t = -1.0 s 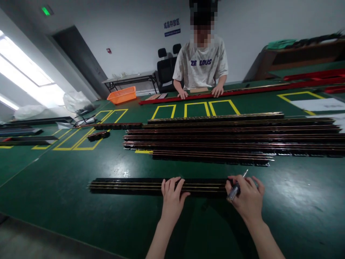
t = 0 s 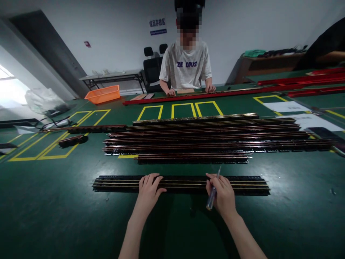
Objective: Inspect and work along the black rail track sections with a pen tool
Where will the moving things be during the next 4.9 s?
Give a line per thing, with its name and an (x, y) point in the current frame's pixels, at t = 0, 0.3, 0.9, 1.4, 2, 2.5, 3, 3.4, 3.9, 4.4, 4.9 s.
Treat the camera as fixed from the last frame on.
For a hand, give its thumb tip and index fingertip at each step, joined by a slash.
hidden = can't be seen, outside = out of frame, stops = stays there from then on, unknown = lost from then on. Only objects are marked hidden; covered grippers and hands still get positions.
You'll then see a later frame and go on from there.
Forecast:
black rail track section with brass rails: (182, 185) (193, 180) (202, 177) (203, 176) (234, 174) (241, 175) (236, 175) (230, 175) (219, 175) (215, 173) (216, 174)
pen-like screwdriver tool: (213, 192) (209, 195) (211, 187) (212, 185) (210, 184) (217, 182) (220, 182) (205, 189) (178, 189) stops
left hand: (162, 187)/(162, 179) (178, 184)/(177, 175) (182, 182)/(182, 171) (161, 180)/(158, 172) (185, 178)/(182, 168) (160, 178)/(161, 168) stops
right hand: (208, 181)/(207, 185) (202, 185)/(202, 189) (204, 179)/(208, 183) (204, 178)/(208, 180) (204, 178)/(207, 180) (210, 178)/(215, 179) (210, 179)/(213, 175) (198, 181)/(190, 177) (168, 184)/(168, 185) (167, 185)/(165, 185) (169, 185)/(168, 187)

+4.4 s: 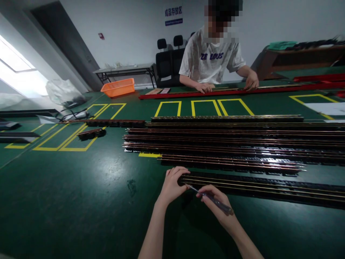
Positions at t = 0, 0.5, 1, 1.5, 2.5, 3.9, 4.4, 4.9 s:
black rail track section with brass rails: (263, 188) (265, 188) (267, 188) (272, 190) stops
pen-like screwdriver tool: (213, 200) (213, 200) (213, 199) (216, 199) (222, 200) (220, 199) stops
right hand: (202, 195)/(198, 194) (203, 195)/(200, 196) (204, 195)/(208, 210) (208, 194)/(212, 210) (213, 194)/(216, 210) stops

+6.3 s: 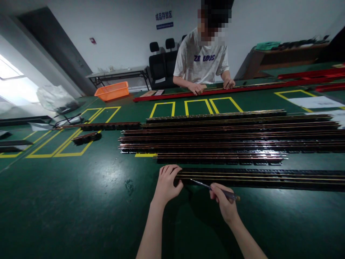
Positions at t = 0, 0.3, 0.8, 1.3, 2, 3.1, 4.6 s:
left hand: (179, 179)/(182, 170) (179, 179)/(182, 170) (187, 181)/(185, 168) (188, 179)/(183, 170) (185, 178)/(181, 170) stops

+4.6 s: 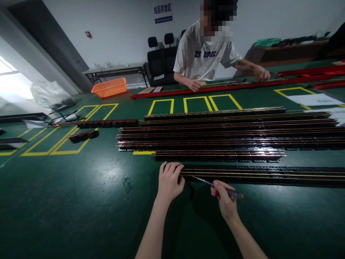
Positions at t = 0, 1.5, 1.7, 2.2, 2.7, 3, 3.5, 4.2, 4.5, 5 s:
pen-like screwdriver tool: (220, 188) (213, 187) (213, 187) (213, 188) (215, 188) (215, 187) (217, 188) (219, 188) stops
right hand: (214, 181)/(214, 197) (206, 182)/(208, 198) (206, 182)/(208, 198) (206, 182)/(208, 197) (208, 182)/(210, 197) (209, 182)/(211, 197) (211, 182)/(213, 197) (212, 181)/(213, 197) (211, 181)/(212, 197) (215, 181)/(214, 196)

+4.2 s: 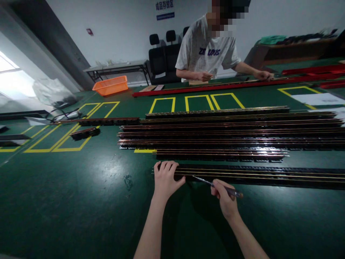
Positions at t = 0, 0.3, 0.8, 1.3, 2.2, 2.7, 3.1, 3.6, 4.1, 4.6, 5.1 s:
left hand: (183, 174)/(179, 167) (182, 174)/(181, 165) (182, 174)/(181, 165) (183, 174)/(182, 165) (182, 174)/(181, 166) (182, 174)/(181, 166) (179, 174)/(178, 166) (186, 176)/(183, 165) (190, 176)/(182, 165) (189, 175)/(182, 165) (187, 176)/(180, 165)

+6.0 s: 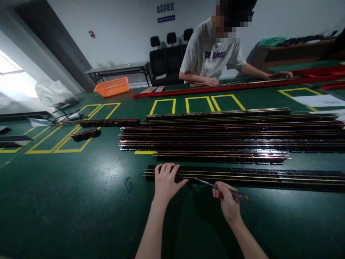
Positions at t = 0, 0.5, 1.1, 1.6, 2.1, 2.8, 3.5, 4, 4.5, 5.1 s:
black rail track section with brass rails: (244, 178) (243, 178) (245, 178) (245, 178) (240, 178) (239, 178) (238, 178) stops
pen-like screwdriver tool: (223, 189) (223, 189) (227, 191) (224, 190) (215, 189) (216, 189) (219, 189) (220, 188) (224, 190) (227, 190)
left hand: (185, 177)/(180, 167) (186, 178)/(183, 167) (185, 178)/(183, 167) (183, 177)/(182, 168) (177, 176)/(178, 168) (185, 179)/(182, 167) stops
right hand: (218, 182)/(218, 198) (218, 182)/(217, 198) (221, 183)/(222, 200) (219, 182)/(219, 199) (208, 183)/(210, 199) (210, 182)/(211, 198) (213, 182)/(213, 198) (215, 182)/(215, 198) (218, 183)/(216, 199) (221, 183)/(221, 198)

